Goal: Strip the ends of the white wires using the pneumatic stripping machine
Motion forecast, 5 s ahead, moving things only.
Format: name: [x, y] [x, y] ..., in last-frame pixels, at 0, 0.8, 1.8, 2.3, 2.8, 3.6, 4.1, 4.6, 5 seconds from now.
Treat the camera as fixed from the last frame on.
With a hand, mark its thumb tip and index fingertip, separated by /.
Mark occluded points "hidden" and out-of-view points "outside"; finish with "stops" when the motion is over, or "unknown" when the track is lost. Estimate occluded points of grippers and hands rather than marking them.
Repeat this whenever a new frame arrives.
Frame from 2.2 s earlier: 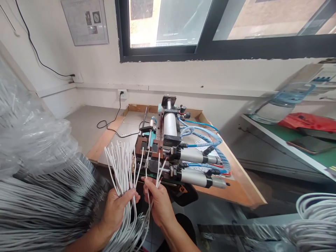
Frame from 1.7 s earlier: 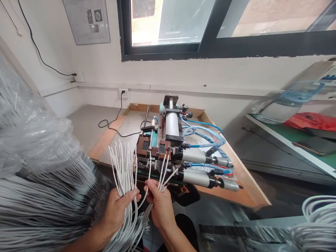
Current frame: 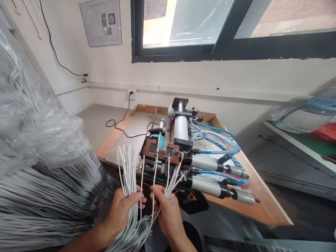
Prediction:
bundle of white wires: [134, 220] [135, 216] [135, 211] [139, 215] [137, 217] [136, 218] [137, 218] [135, 218] [138, 223]
left hand: [142, 193]/[141, 190] [140, 186]/[140, 183] [140, 176]/[140, 174] [148, 190]/[147, 187] [143, 187]/[144, 184] [141, 187]/[142, 185] [143, 190]/[143, 190] [140, 190]/[138, 187] [146, 200]/[145, 202]
right hand: [153, 185]/[152, 191] [155, 178]/[154, 184] [156, 174]/[156, 179] [153, 176]/[150, 178] [157, 175]/[157, 182] [153, 177]/[149, 180] [155, 180]/[152, 187] [155, 173]/[156, 179] [150, 180]/[146, 184]

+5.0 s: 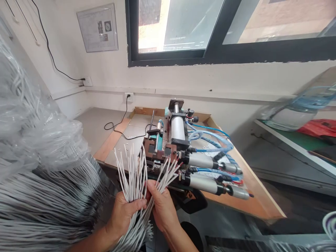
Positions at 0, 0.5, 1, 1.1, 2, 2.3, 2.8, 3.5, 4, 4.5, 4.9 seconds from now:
bundle of white wires: [139, 223] [133, 222] [133, 224] [133, 224] [133, 217] [134, 218] [135, 220] [135, 218] [134, 218] [137, 219] [136, 222]
left hand: [145, 200]/[145, 202] [137, 190]/[138, 189] [138, 191]/[138, 189] [138, 191]/[138, 189] [140, 186]/[141, 184] [140, 188]/[141, 184] [145, 192]/[145, 190] [143, 190]/[144, 189] [141, 185]/[141, 186] [144, 191]/[143, 191] [143, 188]/[143, 188]
right hand: [149, 180]/[145, 184] [151, 194]/[151, 200] [152, 192]/[151, 201] [151, 191]/[150, 199] [153, 181]/[149, 181] [153, 178]/[150, 180] [151, 180]/[147, 181] [152, 174]/[146, 177] [153, 179]/[153, 185] [149, 177]/[146, 181] [153, 179]/[151, 184]

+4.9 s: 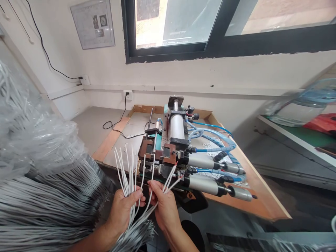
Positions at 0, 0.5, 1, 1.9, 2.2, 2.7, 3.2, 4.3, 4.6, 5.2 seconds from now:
left hand: [141, 191]/[141, 190] [142, 192]/[142, 190] [136, 188]/[140, 185] [139, 188]/[142, 186] [141, 190]/[144, 193] [141, 188]/[142, 188] [141, 190]/[144, 191] [139, 188]/[142, 187] [142, 193]/[139, 190] [134, 184]/[138, 182]
right hand: [151, 181]/[149, 185] [144, 183]/[141, 188] [152, 174]/[149, 178] [151, 176]/[148, 180] [144, 181]/[142, 183] [152, 177]/[152, 183] [149, 182]/[148, 186] [152, 180]/[151, 187] [143, 186]/[140, 189] [151, 174]/[150, 177]

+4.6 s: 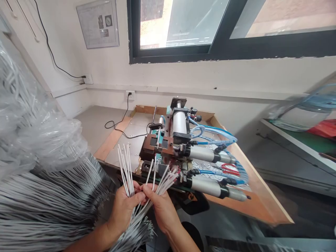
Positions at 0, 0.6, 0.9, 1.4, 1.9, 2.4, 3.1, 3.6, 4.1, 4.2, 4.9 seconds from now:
left hand: [144, 192]/[141, 189] [137, 183]/[140, 181] [144, 191]/[145, 193] [143, 190]/[145, 189] [141, 187]/[144, 187] [144, 191]/[148, 194] [143, 190]/[147, 191] [143, 189]/[140, 193] [136, 183]/[141, 191] [138, 185]/[144, 192] [142, 188]/[147, 195]
right hand: [146, 185]/[142, 188] [154, 174]/[152, 177] [149, 179]/[149, 183] [153, 185]/[152, 191] [152, 186]/[149, 187] [152, 178]/[147, 180] [153, 180]/[151, 184] [146, 196]/[141, 192] [154, 177]/[152, 177] [154, 176]/[152, 176] [155, 180]/[155, 185]

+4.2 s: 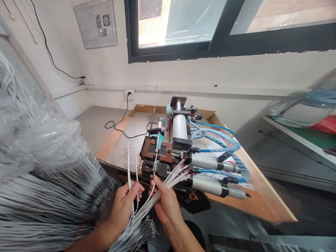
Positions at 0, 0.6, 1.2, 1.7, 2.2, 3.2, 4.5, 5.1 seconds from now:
bundle of white wires: [139, 220] [142, 221] [146, 225] [143, 221] [145, 220] [154, 219] outside [145, 218]
left hand: [138, 185]/[144, 192] [141, 188]/[147, 195] [152, 202]/[154, 211] [141, 193]/[147, 204] [144, 203]/[148, 214] [154, 220]/[151, 230] [136, 197]/[140, 181] [140, 185]/[142, 184]
right hand: [154, 176]/[152, 176] [155, 180]/[155, 185] [148, 184]/[148, 188] [156, 178]/[152, 182] [155, 177]/[151, 180] [155, 184]/[156, 191] [143, 230]/[143, 227] [155, 184]/[155, 189]

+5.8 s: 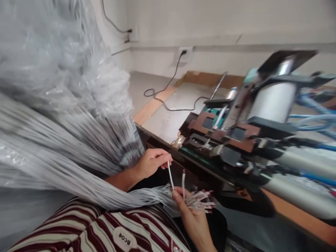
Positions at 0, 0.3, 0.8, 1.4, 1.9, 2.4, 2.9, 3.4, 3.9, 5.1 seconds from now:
bundle of white wires: [121, 200] [107, 188] [86, 164] [83, 140] [88, 129] [81, 129] [72, 126] [77, 127] [79, 129] [42, 151]
left hand: [170, 156]/[172, 161] [129, 140]/[134, 146] [90, 161]/[103, 155] [92, 160]/[95, 160] [76, 180]/[72, 179] [60, 240]/outside [67, 240]/[67, 225] [54, 179]/[51, 175] [56, 163]/[44, 164] [87, 200]/[95, 179]
right hand: [174, 193]/[173, 192] [181, 201]/[174, 205] [159, 168]/[158, 172] [118, 167]/[118, 152] [128, 156]/[129, 145] [124, 156]/[125, 145] [119, 157]/[120, 147] [126, 153]/[127, 144] [127, 148]/[129, 138] [111, 185]/[111, 159]

